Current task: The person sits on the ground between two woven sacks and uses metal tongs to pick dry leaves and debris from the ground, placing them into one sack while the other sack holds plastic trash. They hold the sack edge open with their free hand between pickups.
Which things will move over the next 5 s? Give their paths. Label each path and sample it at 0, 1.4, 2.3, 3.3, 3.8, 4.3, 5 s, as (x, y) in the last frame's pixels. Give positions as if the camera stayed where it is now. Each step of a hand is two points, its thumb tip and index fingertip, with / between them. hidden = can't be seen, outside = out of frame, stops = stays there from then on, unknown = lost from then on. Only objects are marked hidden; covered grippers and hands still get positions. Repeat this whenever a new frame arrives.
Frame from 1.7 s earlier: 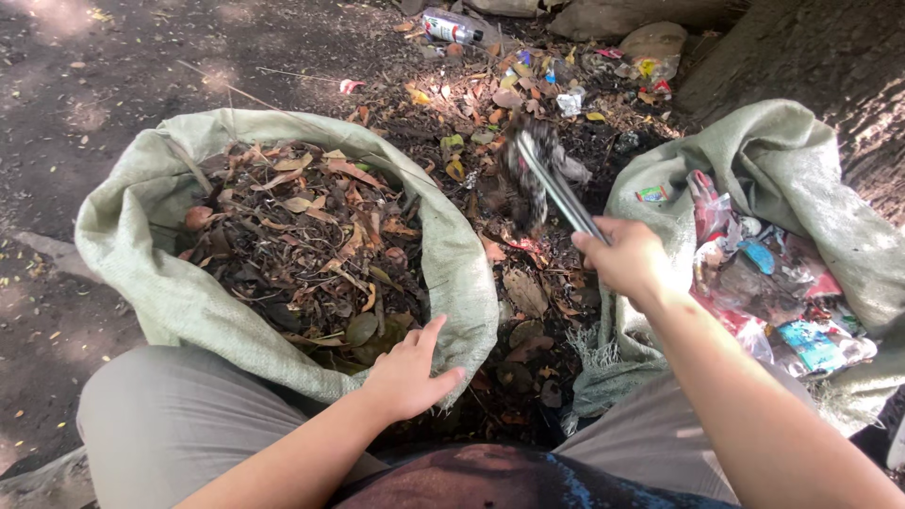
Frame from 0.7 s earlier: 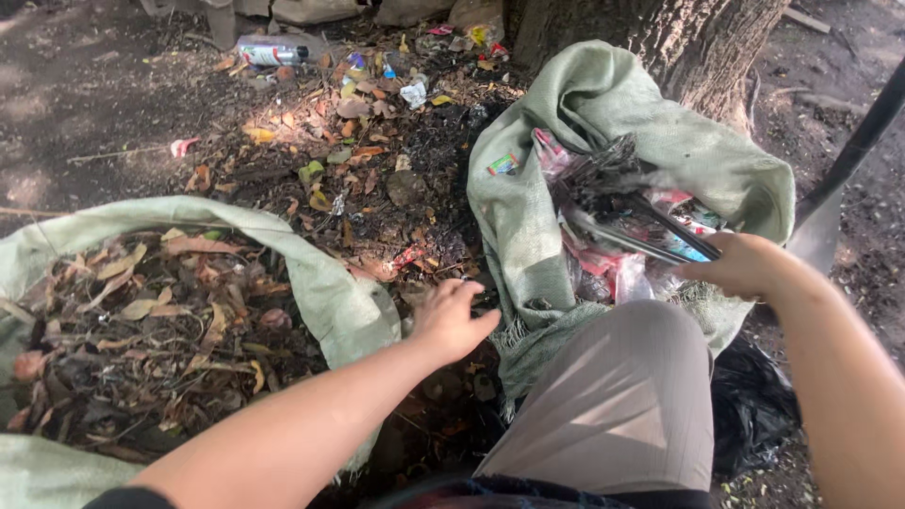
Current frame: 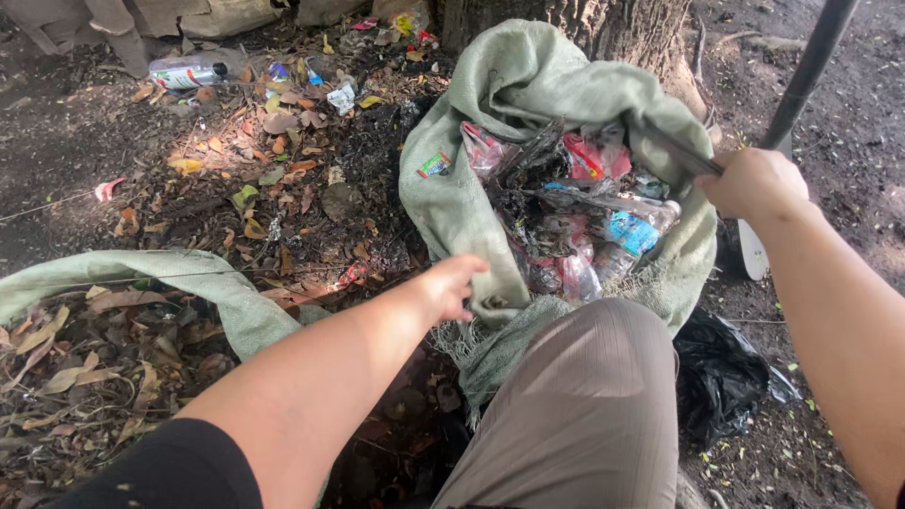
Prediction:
metal tongs: (682, 153) (522, 82) (357, 292) (383, 288) (435, 201) (392, 216) (391, 212)
green woven sack of dry leaves: (106, 382) (106, 382) (18, 464) (22, 467) (18, 469) (28, 462) (32, 460)
green woven sack of plastic trash: (559, 198) (539, 190) (533, 184) stops
black plastic scrap: hidden hidden hidden (350, 255) (381, 148) (511, 176) (511, 176)
left hand: (490, 263)/(486, 260) (441, 271)/(451, 256) (280, 463)/(296, 452) (272, 457)/(289, 452) (274, 459)/(289, 454) (277, 458)/(293, 455) (276, 474)/(292, 467)
right hand: (697, 185)/(712, 173) (565, 141)/(615, 100) (392, 311)/(395, 283) (402, 318)/(416, 317) (465, 269)/(483, 246) (415, 264)/(457, 206) (411, 233)/(457, 226)

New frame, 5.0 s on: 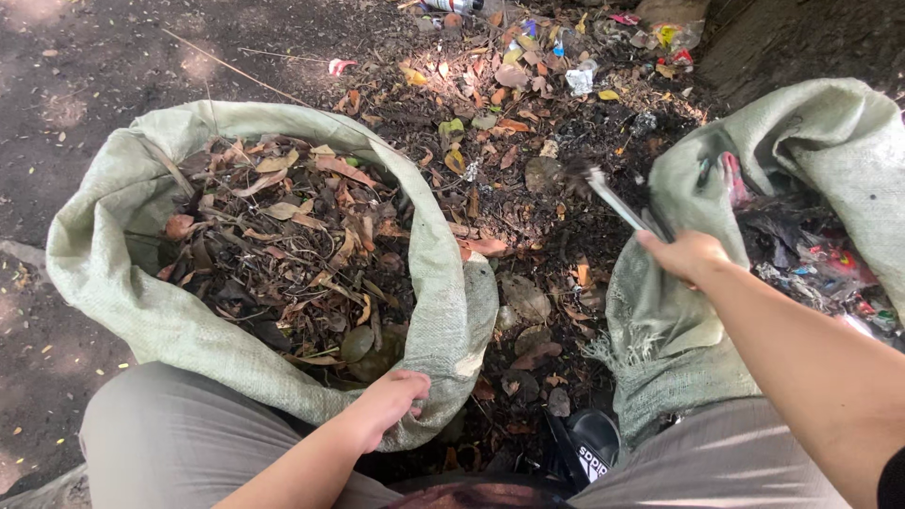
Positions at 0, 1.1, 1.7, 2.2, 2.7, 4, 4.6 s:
metal tongs: (622, 209) (534, 253) (548, 272) (657, 266) (862, 312) (574, 268) (574, 251)
orange plastic spoon: hidden (476, 236) (470, 250) (542, 185) (778, 192) (752, 186) (752, 186)
broad tan dry leaf: (525, 298) (525, 298) (525, 298) (525, 298) (525, 298) (525, 298) (520, 235)
long thin twig: hidden hidden hidden hidden hidden (508, 221) (510, 199)
left hand: (422, 384)/(428, 385) (419, 379)/(426, 380) (422, 378)/(427, 377) (417, 352)/(422, 341) (418, 354)/(421, 344) (402, 352)/(406, 345) (400, 355)/(402, 350)
right hand: (638, 240)/(679, 256) (557, 287)/(589, 257) (555, 303)/(576, 293) (672, 321)/(695, 300) (864, 365)/(889, 379) (578, 298)/(631, 271) (578, 276)/(606, 277)

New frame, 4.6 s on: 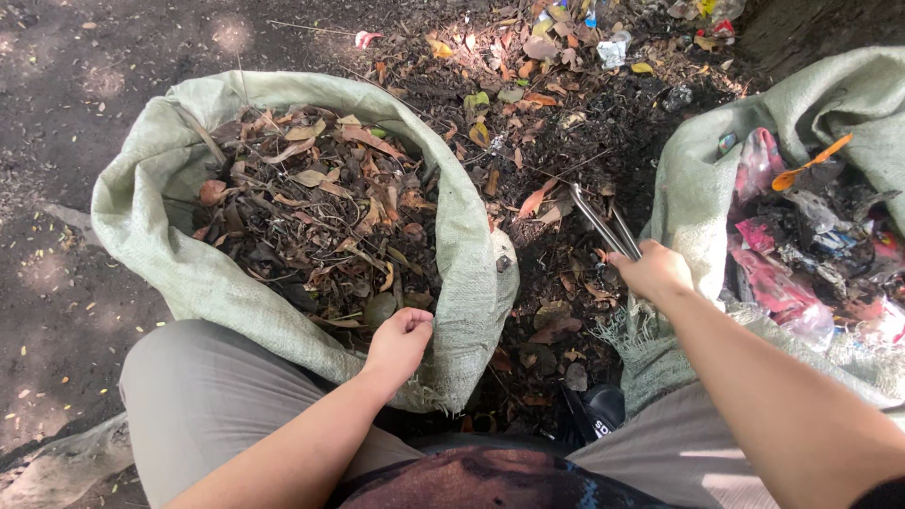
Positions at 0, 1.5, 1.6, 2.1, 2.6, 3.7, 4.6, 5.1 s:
metal tongs: (608, 229) (563, 198) (569, 218) (589, 204) (580, 258) (582, 174) (616, 204) (559, 208)
broad tan dry leaf: (556, 209) (322, 236) (322, 236) (322, 236) (322, 236) hidden hidden hidden
long thin twig: (544, 174) (336, 61) stops
clump of dry leaves and soil: hidden hidden hidden (534, 175) (537, 186) (322, 225) hidden hidden
bunch of brown leaves and twigs: hidden hidden hidden hidden hidden (578, 160) (591, 163) (512, 159)
left hand: (430, 326)/(432, 322) (491, 342)/(494, 284) (497, 342)/(497, 284) (489, 354)/(487, 297) (490, 360)/(489, 309) (486, 361)/(482, 314) (484, 362)/(479, 321) (483, 361)/(476, 320)
right hand: (612, 255)/(641, 257) (567, 246)/(620, 224) (566, 257)/(620, 226) (590, 232)/(618, 222) (585, 278)/(588, 290) (584, 222)/(614, 224) (615, 231)/(622, 238) (579, 272)/(578, 261)

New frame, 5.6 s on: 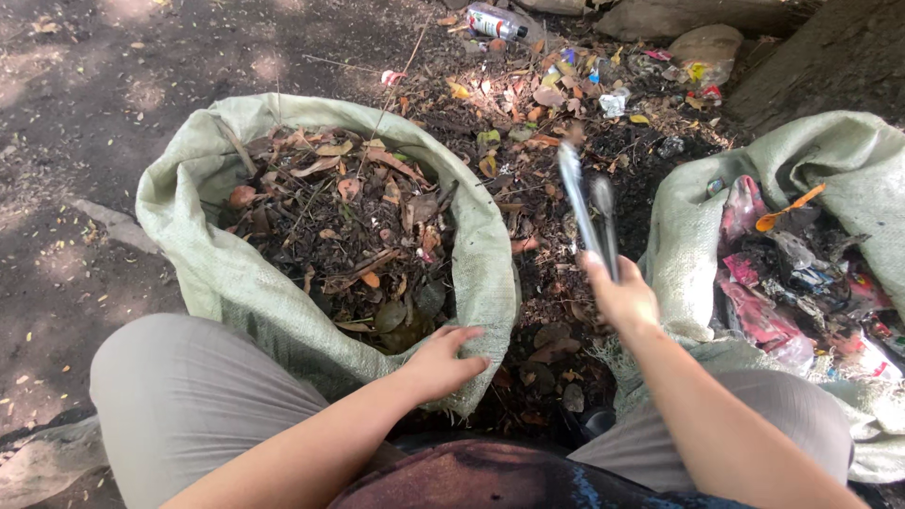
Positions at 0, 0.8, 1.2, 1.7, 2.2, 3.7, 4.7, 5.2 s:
metal tongs: (591, 215) (539, 252) (582, 256) (454, 236) (611, 298) (570, 261) (573, 311) (701, 295)
green woven sack of plastic trash: (778, 271) (778, 271) (778, 271) (778, 271) (778, 271) (778, 271) (778, 271) (821, 289)
brown stick with dry leaves: hidden (520, 222) (548, 203) (381, 224) (408, 244) stops
small clump with oval orange leaf: hidden hidden hidden hidden hidden (550, 197) (330, 259) (330, 259)
left hand: (486, 364)/(480, 331) (477, 364)/(471, 336) (474, 363)/(467, 336) (475, 362)/(472, 334) (483, 363)/(480, 337) (479, 371)/(473, 342) (468, 421)/(450, 367) (474, 352)/(468, 350)
right hand: (587, 262)/(614, 266) (541, 276)/(551, 274) (591, 283)/(600, 267) (483, 285)/(498, 251) (592, 330)/(637, 349) (563, 272)/(563, 288) (558, 322)/(569, 350) (679, 306)/(678, 314)

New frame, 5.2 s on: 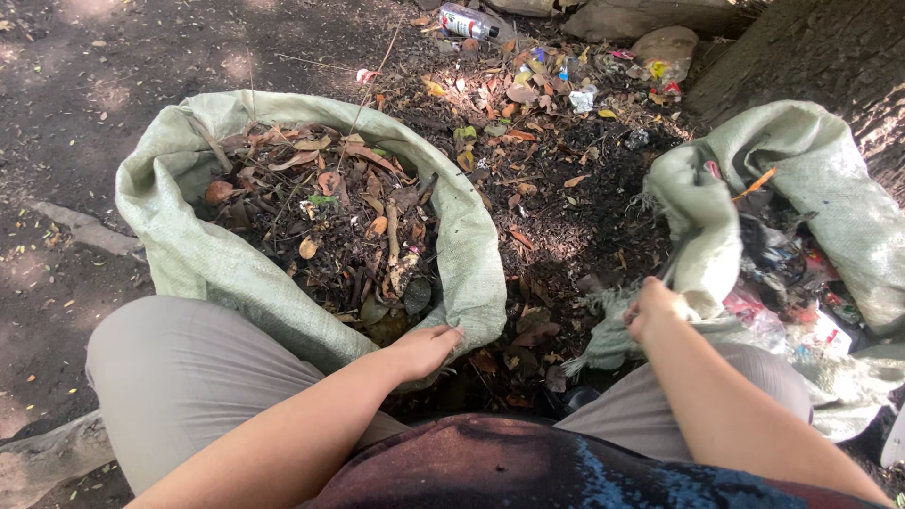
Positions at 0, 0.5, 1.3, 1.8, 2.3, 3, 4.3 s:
metal tongs: (667, 269) (596, 265) (572, 281) (552, 276) (549, 194) (490, 169) (536, 155)
left hand: (460, 331)/(453, 332) (475, 331)/(448, 320) (499, 300)/(499, 291) (460, 288)/(458, 285) (428, 263)/(410, 257) (420, 289)/(394, 281) (424, 294)/(401, 284)
right hand: (648, 280)/(648, 288) (585, 300)/(618, 307) (602, 313)/(648, 311) (582, 316)/(638, 311) (556, 223)/(603, 194) (501, 184)/(519, 184) (549, 166)/(558, 153)

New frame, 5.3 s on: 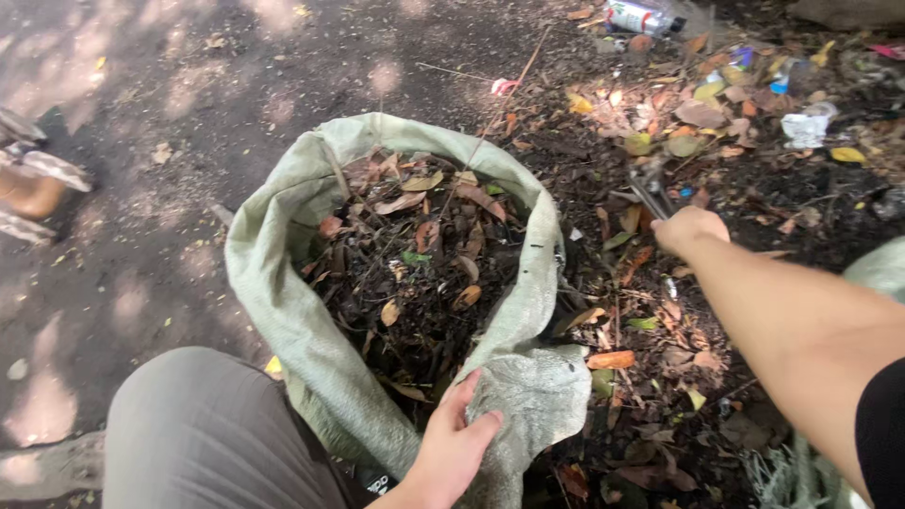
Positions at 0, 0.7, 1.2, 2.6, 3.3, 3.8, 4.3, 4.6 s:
metal tongs: (653, 202) (765, 381) (725, 349) (803, 376) outside outside outside outside
green woven sack of dry leaves: (403, 290) (385, 287) (383, 291) (383, 287) stops
green woven sack of plastic trash: (870, 368) (870, 368) (870, 368) (870, 368) (870, 368) (870, 368) outside outside
crumpled clear plastic wrap: hidden (652, 302) (665, 317) (745, 327) outside outside stops
left hand: (495, 413)/(480, 376) (512, 399)/(492, 356) (513, 398)/(493, 353) (511, 401)/(491, 354) (512, 406)/(494, 360) (509, 407)/(492, 361) (508, 392)/(484, 345) (510, 397)/(486, 351)
right hand: (644, 223)/(678, 225) (827, 446)/(834, 386) (778, 420)/(799, 364) (829, 446)/(847, 435) outside outside outside outside

